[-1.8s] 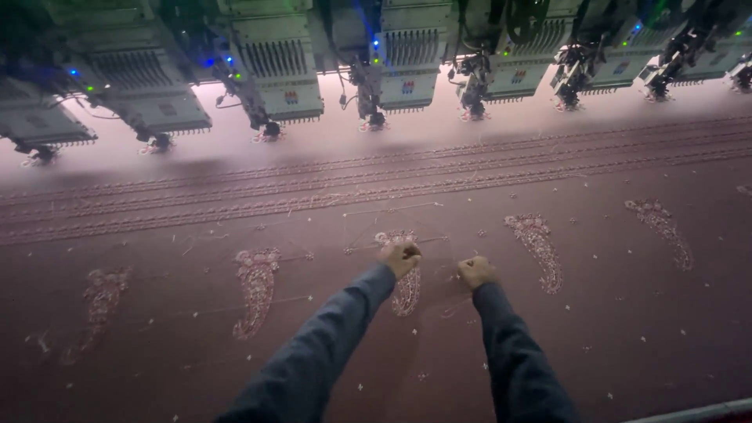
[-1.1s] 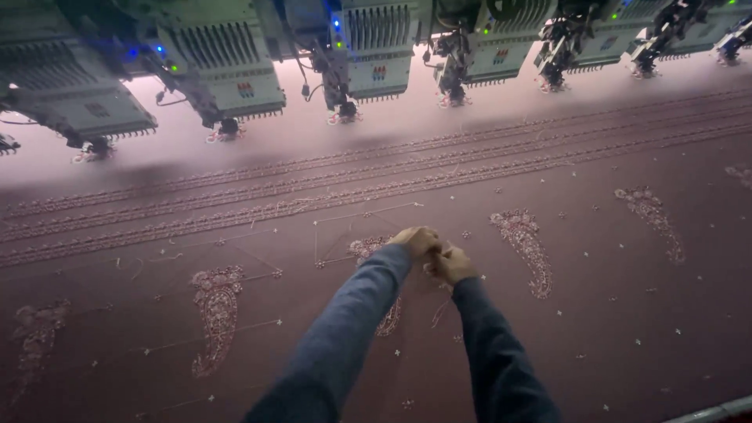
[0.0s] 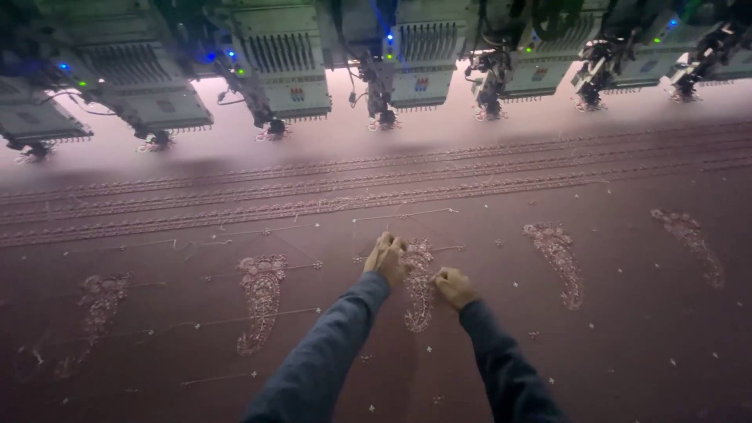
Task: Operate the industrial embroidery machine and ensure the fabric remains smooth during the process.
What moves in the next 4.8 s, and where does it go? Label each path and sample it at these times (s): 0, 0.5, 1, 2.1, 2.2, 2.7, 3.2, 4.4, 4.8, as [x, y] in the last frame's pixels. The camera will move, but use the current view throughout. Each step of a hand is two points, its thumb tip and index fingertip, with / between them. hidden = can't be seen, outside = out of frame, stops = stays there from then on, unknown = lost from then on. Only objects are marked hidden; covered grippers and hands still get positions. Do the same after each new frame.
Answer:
left hand: [415, 269]/[405, 251] [405, 273]/[396, 259] [402, 275]/[408, 264] [390, 283]/[382, 273] [384, 270]/[377, 257] [391, 254]/[379, 252] [389, 253]/[382, 244] [389, 333]/[391, 316] [422, 259]/[424, 249]
right hand: [434, 277]/[434, 279] [409, 275]/[417, 260] [420, 273]/[407, 259] [403, 288]/[400, 282] [402, 272]/[402, 255] [394, 257]/[384, 237] [391, 252]/[388, 244] [403, 328]/[399, 319] [423, 271]/[438, 260]

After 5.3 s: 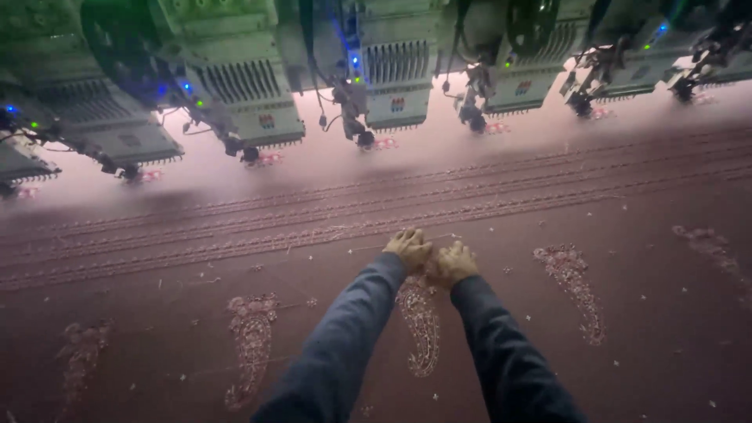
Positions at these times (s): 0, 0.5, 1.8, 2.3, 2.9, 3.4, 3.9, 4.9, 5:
left hand: [422, 267]/[428, 250] [431, 260]/[436, 256] [406, 324]/[406, 318] [416, 287]/[415, 280] [427, 257]/[422, 239] [429, 248]/[430, 236] [426, 276]/[428, 266] [383, 263]/[380, 248] [382, 262]/[383, 246]
right hand: [420, 282]/[441, 257] [436, 275]/[444, 261] [418, 319]/[422, 322] [417, 293]/[427, 271] [431, 271]/[431, 236] [438, 247]/[426, 236] [431, 280]/[428, 271] [380, 273]/[384, 253] [381, 273]/[383, 252]

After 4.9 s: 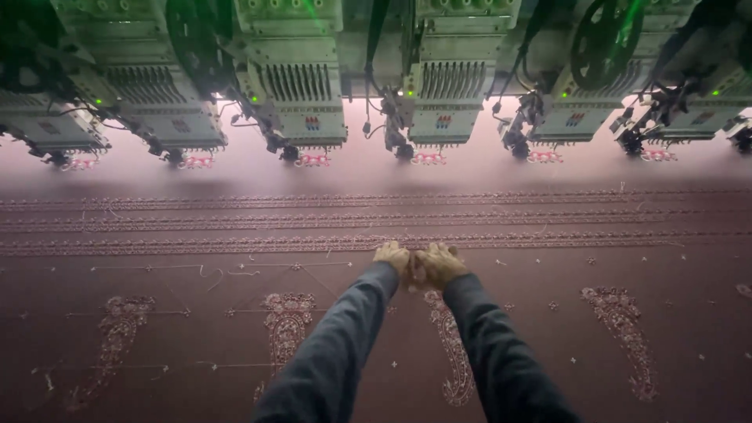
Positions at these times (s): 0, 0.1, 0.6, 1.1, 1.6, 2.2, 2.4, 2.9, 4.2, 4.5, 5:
wad of loose pink threads: hidden hidden hidden hidden [398, 283] [389, 286] [394, 285] [397, 340] hidden hidden hidden
left hand: [409, 272]/[407, 256] [409, 271]/[411, 255] [407, 271]/[406, 265] [393, 313]/[397, 312] [394, 283]/[395, 290] [392, 293]/[388, 289] [396, 294]/[394, 293] [393, 349]/[398, 348] [376, 374]/[390, 347] [375, 371]/[378, 341] [435, 418]/[433, 372]
right hand: [410, 284]/[416, 264] [410, 284]/[414, 263] [419, 275]/[407, 269] [406, 319]/[401, 314] [406, 274]/[404, 274] [385, 270]/[384, 272] [399, 263]/[392, 264] [403, 313]/[410, 319] [399, 378]/[420, 342] [380, 388]/[374, 353] [439, 321]/[464, 296]

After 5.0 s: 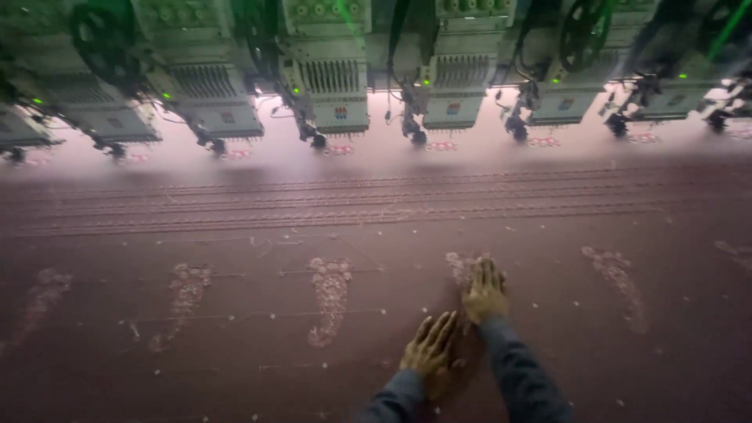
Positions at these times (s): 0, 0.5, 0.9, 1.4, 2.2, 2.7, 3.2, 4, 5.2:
left hand: [458, 359]/[455, 317] [432, 296]/[425, 267] [425, 305]/[417, 279] [405, 294]/[407, 275] [418, 376]/[426, 351] outside/[392, 419] outside outside outside
right hand: [456, 280]/[476, 259] [432, 349]/[437, 312] [427, 268]/[448, 246] [401, 324]/[409, 291] [420, 397]/[418, 374] outside outside outside outside

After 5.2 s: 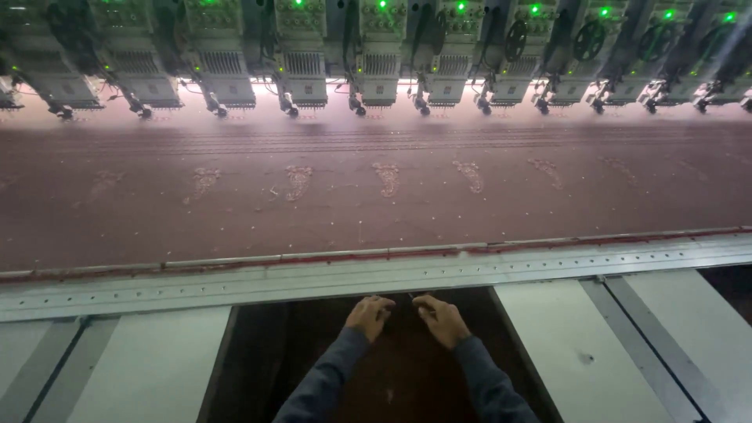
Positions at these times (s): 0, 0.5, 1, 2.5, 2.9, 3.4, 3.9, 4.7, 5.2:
left hand: [388, 313]/[393, 305] [429, 276]/[433, 266] [444, 241]/[443, 239] [431, 201]/[431, 202] [441, 204]/[442, 202] [444, 175]/[443, 173] [451, 156]/[448, 155] stops
right hand: [421, 309]/[412, 301] [448, 270]/[442, 262] [460, 238]/[455, 236] [436, 205]/[432, 203] [451, 207]/[449, 213] [464, 181]/[460, 182] [458, 153]/[457, 153] [451, 150]/[449, 148] [466, 156]/[463, 157]

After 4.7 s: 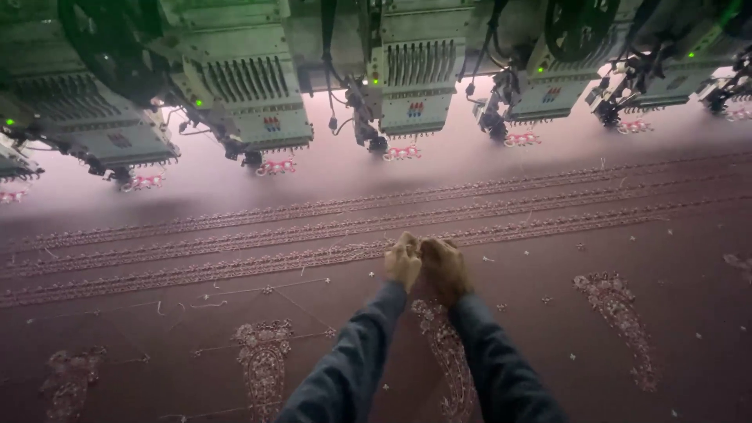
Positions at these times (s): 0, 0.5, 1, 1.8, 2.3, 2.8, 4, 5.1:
small tuft of pink thread ends: [418, 249] [424, 267] [431, 258] [408, 317] outside outside outside outside
left hand: [414, 253]/[419, 247] [413, 260]/[415, 255] [425, 264]/[419, 252] [403, 316]/[406, 313] outside outside outside outside
right hand: [423, 257]/[418, 250] [453, 269]/[447, 268] [441, 259]/[437, 250] [417, 321]/[407, 315] outside outside outside outside

